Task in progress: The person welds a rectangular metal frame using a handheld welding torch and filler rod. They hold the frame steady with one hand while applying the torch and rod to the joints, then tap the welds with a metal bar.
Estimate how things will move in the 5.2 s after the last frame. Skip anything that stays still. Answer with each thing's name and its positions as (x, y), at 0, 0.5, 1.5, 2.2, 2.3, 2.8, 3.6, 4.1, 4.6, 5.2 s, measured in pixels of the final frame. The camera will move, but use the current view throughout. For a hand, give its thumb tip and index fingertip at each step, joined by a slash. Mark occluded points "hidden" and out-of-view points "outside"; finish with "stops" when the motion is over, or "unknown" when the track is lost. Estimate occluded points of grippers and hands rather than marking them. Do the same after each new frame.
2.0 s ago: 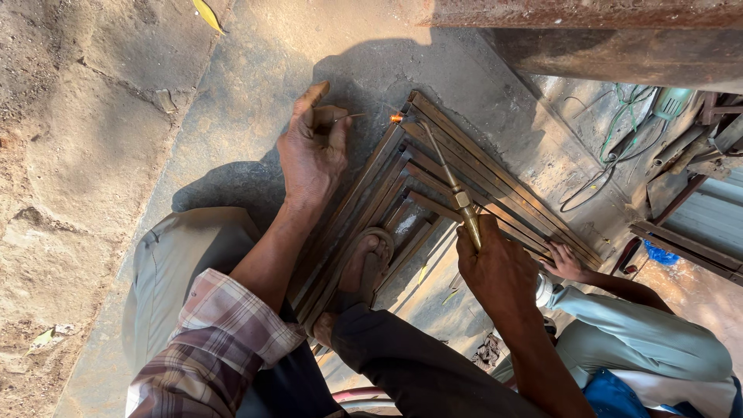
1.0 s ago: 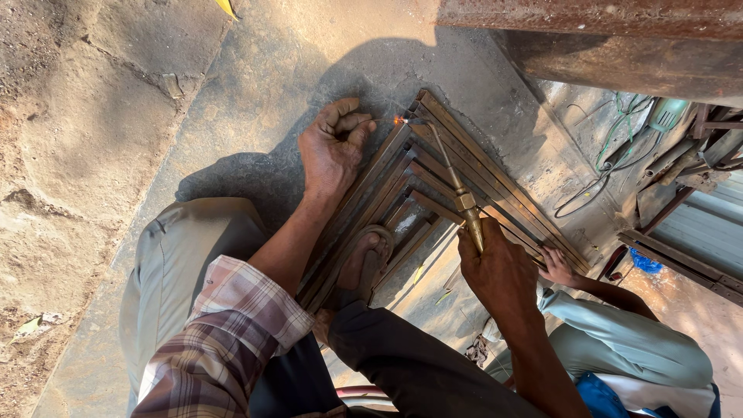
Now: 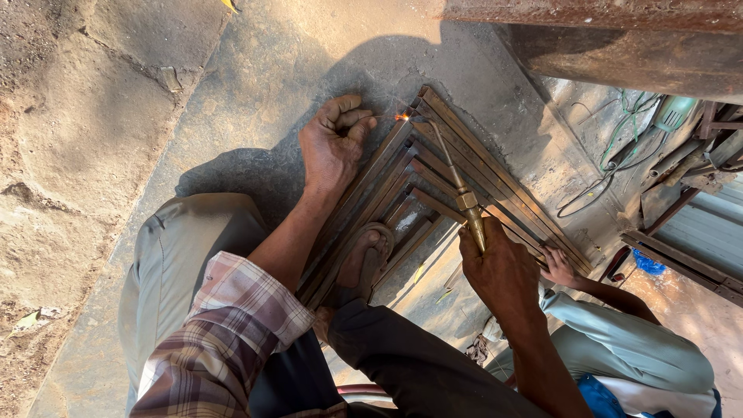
short filler rod: (378, 116) (377, 116) (376, 115) (378, 115) (378, 115) (377, 114) (377, 114) (378, 114) (380, 114) (340, 130)
left hand: (369, 123)/(359, 100) (368, 121)/(359, 101) (368, 121)/(360, 103) (368, 121)/(363, 103) (368, 121)/(363, 103) (369, 120)/(363, 103) (367, 121)/(362, 104) (368, 122)/(366, 103) (370, 120)/(366, 104) (340, 131)/(339, 125)

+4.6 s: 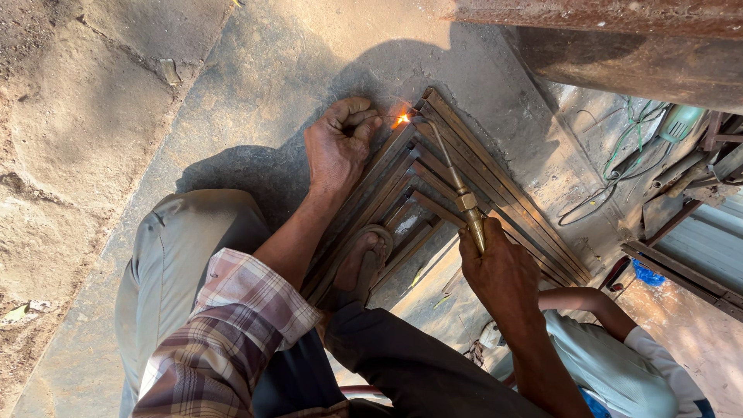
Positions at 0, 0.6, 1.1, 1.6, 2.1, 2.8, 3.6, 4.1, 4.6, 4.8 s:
brass welding torch: (467, 201) (480, 209) (408, 232) (402, 222) (401, 219) (404, 221) (402, 220) (398, 218) (391, 214) (388, 211)
short filler rod: (382, 115) (331, 129) (377, 129) (388, 110) (387, 110) (388, 112) (386, 107) (383, 108) (377, 103) (376, 102)
left hand: (372, 121)/(369, 104) (341, 131)/(340, 124) (387, 155)/(409, 128) (406, 131)/(418, 91) (404, 125)/(415, 91) (404, 126)/(417, 92) (405, 126)/(417, 92) (401, 126)/(412, 93) (393, 122)/(401, 88) (391, 122)/(398, 87)
right hand: (463, 236)/(479, 239) (465, 234)/(467, 236) (397, 247)/(382, 251) (392, 241)/(372, 251) (392, 236)/(376, 246) (397, 239)/(383, 244) (396, 239)/(380, 242) (389, 237)/(377, 246) (385, 234)/(375, 239) (379, 236)/(367, 244)

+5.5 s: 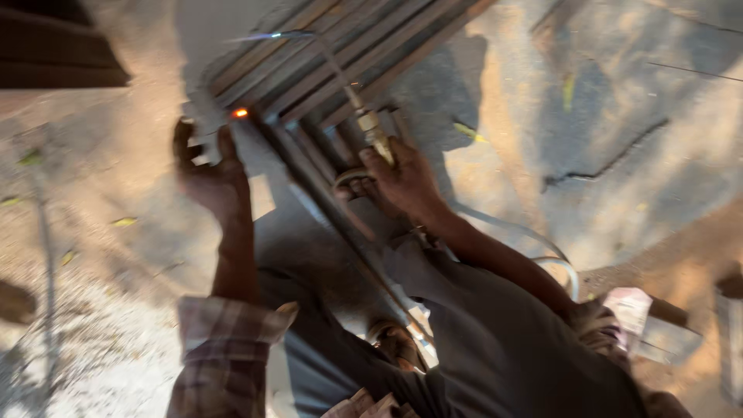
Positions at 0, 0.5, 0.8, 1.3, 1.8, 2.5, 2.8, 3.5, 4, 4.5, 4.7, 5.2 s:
brass welding torch: (367, 121) (376, 137) (371, 136) (367, 130) (360, 136) (342, 135) (338, 136) stops
long filler rod: hidden outside outside (586, 148) (39, 241) (111, 267) (104, 261) (103, 260) (105, 256) stops
left hand: (213, 131)/(176, 117) (559, 190)/(535, 108) (599, 185)/(620, 129) (586, 158)/(600, 132) (186, 166)/(174, 135) (177, 195)/(171, 198) (177, 184)/(172, 189) stops
right hand: (362, 149)/(368, 154) (362, 149)/(357, 155) (357, 152)/(364, 164) (361, 159)/(371, 173) (363, 163)/(367, 166) (352, 164)/(372, 166) (349, 166)/(368, 170) (343, 166)/(364, 170) stops

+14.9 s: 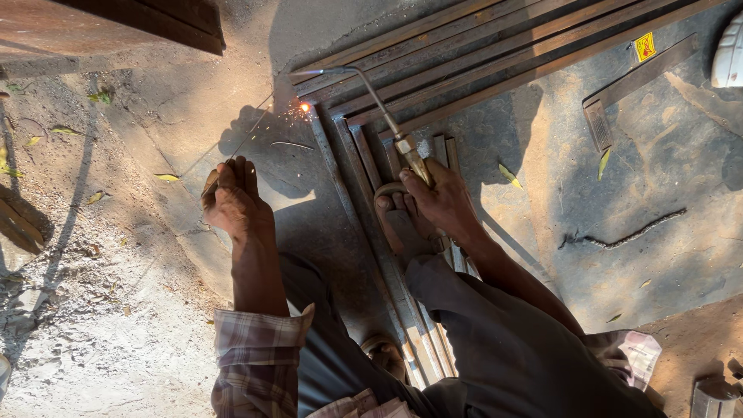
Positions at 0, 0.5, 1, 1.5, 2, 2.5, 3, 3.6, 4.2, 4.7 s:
brass welding torch: (405, 144) (467, 171) (493, 191) (518, 193) (525, 188) (601, 176) (650, 166) (645, 158) (638, 159) (615, 158)
long filler rod: (209, 195) (176, 246) stops
straight square metal bar: (457, 260) (457, 260) (457, 260) (457, 260) (461, 243) (487, 257) (516, 106) (31, 310) (292, 212) (322, 290)
L-shaped metal frame: (329, 160) (329, 160) (345, 168) stops
left hand: (220, 164)/(226, 165) (345, 222)/(332, 216) (373, 253)/(368, 226) (439, 206)/(430, 200) (457, 174)/(443, 182) (465, 129)/(457, 106) unknown
right hand: (407, 175)/(413, 182) (454, 201)/(452, 204) (478, 222)/(472, 224) (496, 221)/(492, 219) (503, 215)/(498, 212) (564, 202)/(557, 199) (605, 189)/(602, 192) (603, 181)/(600, 184) (599, 183)/(595, 185) (579, 186)/(577, 185)

